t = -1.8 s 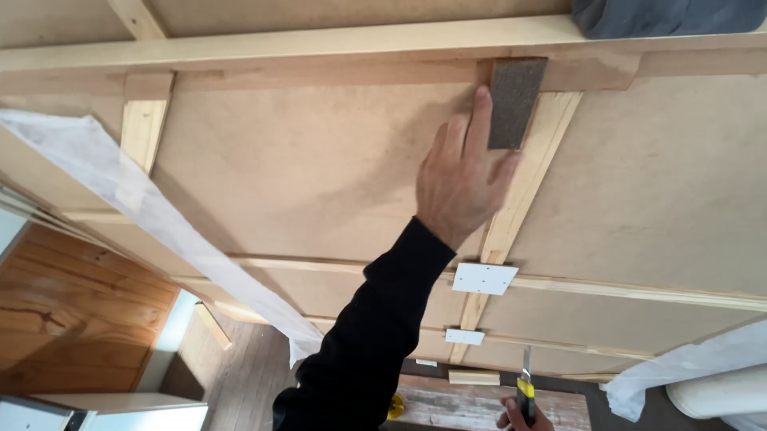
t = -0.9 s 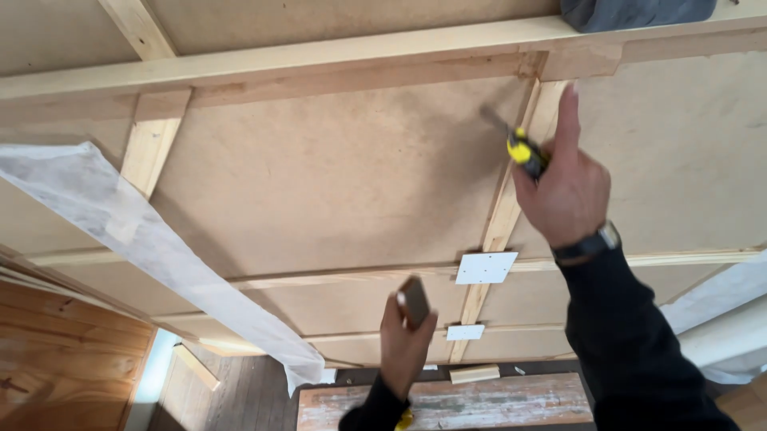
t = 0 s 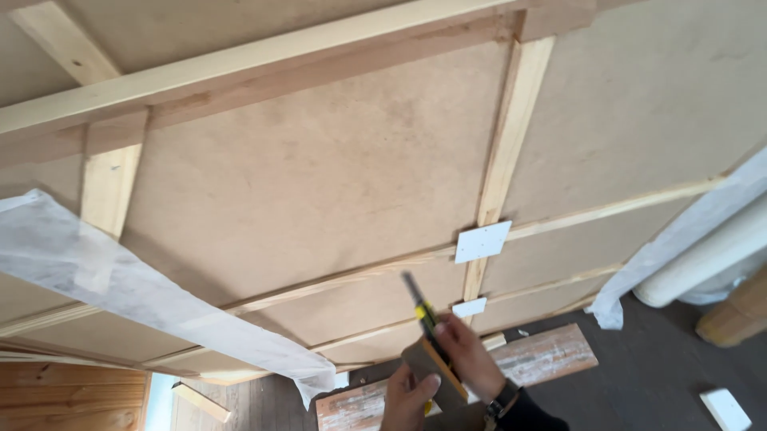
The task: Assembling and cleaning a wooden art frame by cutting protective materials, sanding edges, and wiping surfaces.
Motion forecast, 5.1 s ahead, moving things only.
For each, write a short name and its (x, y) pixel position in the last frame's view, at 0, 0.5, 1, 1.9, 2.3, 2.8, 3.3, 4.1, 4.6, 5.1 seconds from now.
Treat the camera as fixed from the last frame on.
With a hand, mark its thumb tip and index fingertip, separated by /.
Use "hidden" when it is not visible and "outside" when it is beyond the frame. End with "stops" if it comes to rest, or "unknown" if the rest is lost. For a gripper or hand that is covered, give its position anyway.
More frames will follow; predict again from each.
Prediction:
wooden sanding block: (434, 374) (414, 56) (420, 39) (430, 8) stops
yellow and black utility knife: (428, 320) (509, 301) (559, 298) (573, 167) (607, 149) (686, 19) outside outside outside (649, 10)
left hand: (432, 379)/(432, 354) (436, 92)/(394, 63) unknown
right hand: (439, 329)/(432, 323) (525, 305)/(507, 293) (556, 314)/(547, 306) (562, 184)/(571, 162) (612, 151)/(603, 133) (687, 35)/outside outside outside outside (648, 24)/outside

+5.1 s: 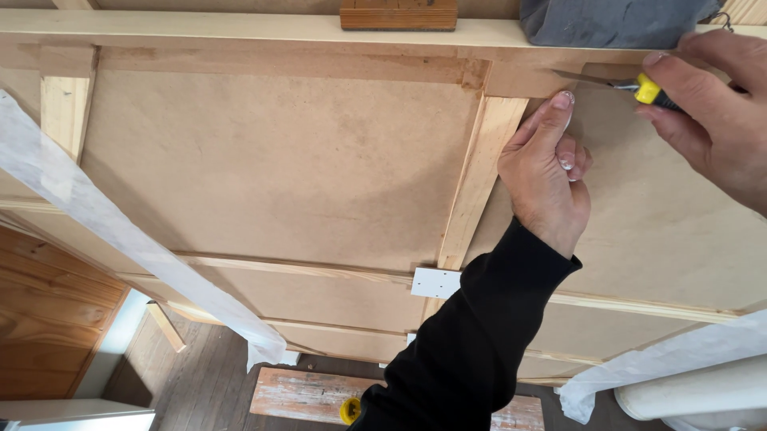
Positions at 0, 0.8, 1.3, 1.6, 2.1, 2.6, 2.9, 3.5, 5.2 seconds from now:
yellow and black utility knife: (653, 91) (646, 91) (644, 96) (648, 87) (651, 95) (651, 100) (638, 100) (645, 97) hidden
left hand: (559, 104)/(563, 100) (561, 105)/(568, 102) (560, 104)/(568, 103) (558, 105)/(569, 101) (556, 107)/(564, 104) (557, 107)/(566, 106) (558, 107)/(566, 105) (560, 107)/(567, 106) (553, 155)/(569, 155)
right hand: (650, 106)/(657, 61) (653, 111)/(654, 62) (660, 108)/(657, 65) (669, 104)/(663, 60) (673, 109)/(667, 61) (669, 118)/(666, 69) (657, 111)/(655, 69) (666, 111)/(661, 65) unknown

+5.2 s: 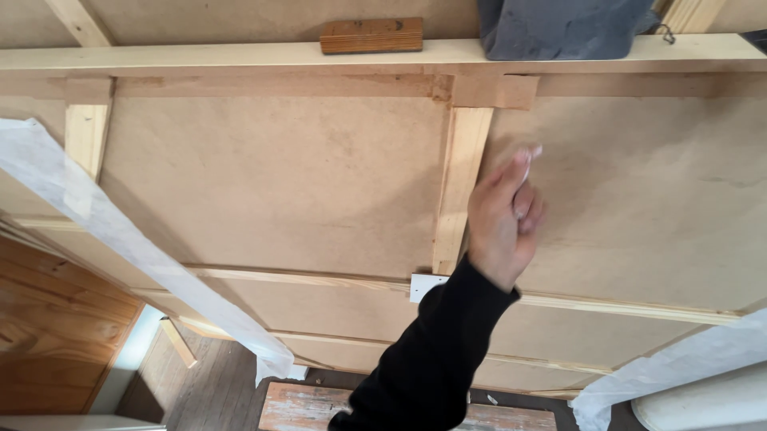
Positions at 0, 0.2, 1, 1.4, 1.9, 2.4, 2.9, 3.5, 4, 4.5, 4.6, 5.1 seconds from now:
wooden sanding block: (372, 36) (372, 36) (372, 36) (372, 36) (372, 36) (372, 36) (372, 36) (372, 36) (372, 36) (326, 45) (324, 50) (487, 149)
left hand: (516, 153)/(531, 153) (511, 216)/(531, 219) (418, 306)/(397, 337) (384, 377)/(351, 396) (348, 403)/(320, 419) (369, 399)/(341, 415) (377, 398)/(349, 414) (359, 344)/(335, 353) (376, 379)/(370, 374) (384, 393)/(382, 383) stops

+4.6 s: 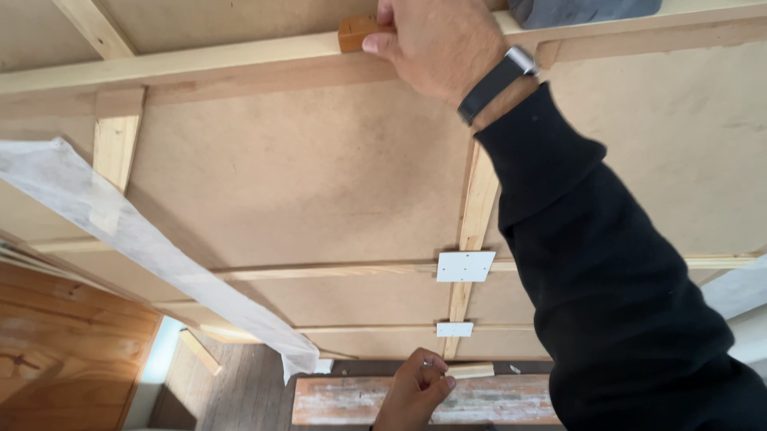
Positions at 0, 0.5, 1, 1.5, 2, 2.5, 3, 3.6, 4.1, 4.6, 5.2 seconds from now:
wooden sanding block: (363, 32) (549, 116) (554, 92) (554, 84) (604, 86) (557, 81) (555, 77) (555, 76) (549, 86) (545, 83) (526, 142)
left hand: (449, 378)/(445, 370) (445, 381)/(440, 373) (442, 383)/(437, 375) (441, 383)/(436, 374) (452, 383)/(449, 375) (451, 380)/(446, 374) (469, 203)/(465, 180) (547, 114)/(562, 56) (536, 115)/(558, 58) (551, 117)/(559, 54) (536, 77)/(544, 5)
right hand: (372, 32)/(393, 31) (516, 128)/(570, 98) (535, 107)/(571, 101) (529, 97)/(564, 97) (592, 100)/(617, 86) (552, 90)/(582, 72) (555, 80)/(586, 72) (529, 109)/(567, 53) (533, 107)/(557, 47) (528, 109)/(561, 50) (531, 156)/(535, 119)

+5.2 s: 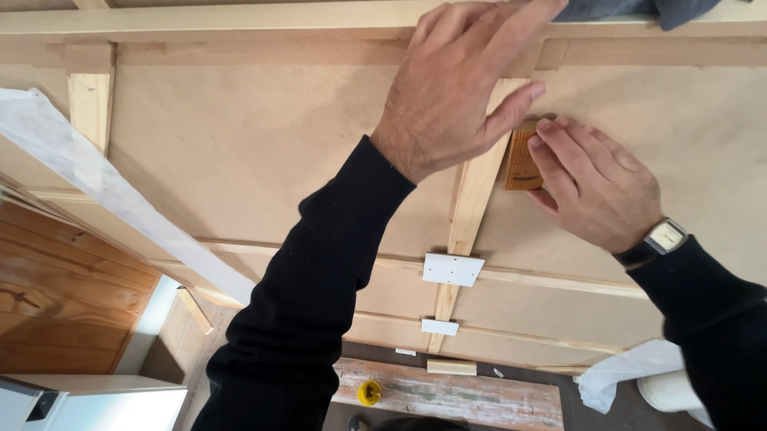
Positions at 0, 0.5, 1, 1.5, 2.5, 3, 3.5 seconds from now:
wooden sanding block: (525, 156) (596, 84) (609, 72) (613, 59) (595, 154) (495, 103) (441, 195)
left hand: (539, 85)/(552, 3) (518, 66)/outside (531, 74)/(550, 12) (532, 58)/outside (421, 335)/(389, 361) (389, 394)/(362, 413) (378, 375)/(365, 366)
right hand: (528, 172)/(537, 131) (529, 86)/(659, 69) (550, 70)/(644, 47) (562, 55)/(657, 31) (552, 172)/(616, 126) (461, 131)/(497, 84) (422, 222)/(432, 173)

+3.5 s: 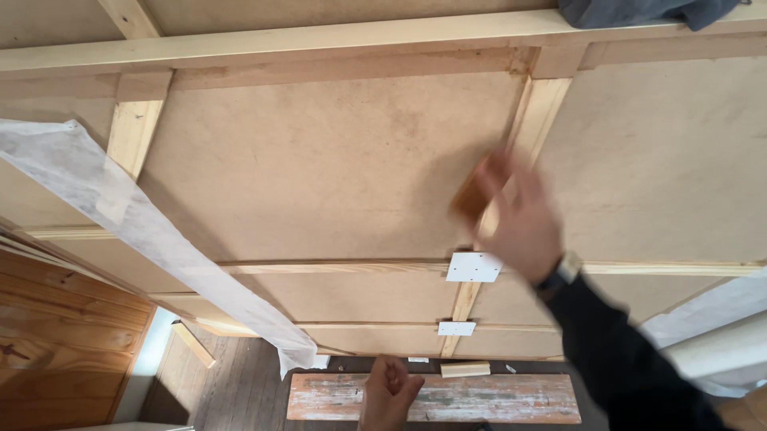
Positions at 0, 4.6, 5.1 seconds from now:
wooden sanding block: (479, 192) outside outside
yellow and black utility knife: hidden (693, 291) outside
left hand: (417, 379)/(402, 371) outside outside
right hand: (460, 219)/(472, 170) (724, 294)/(693, 298) outside

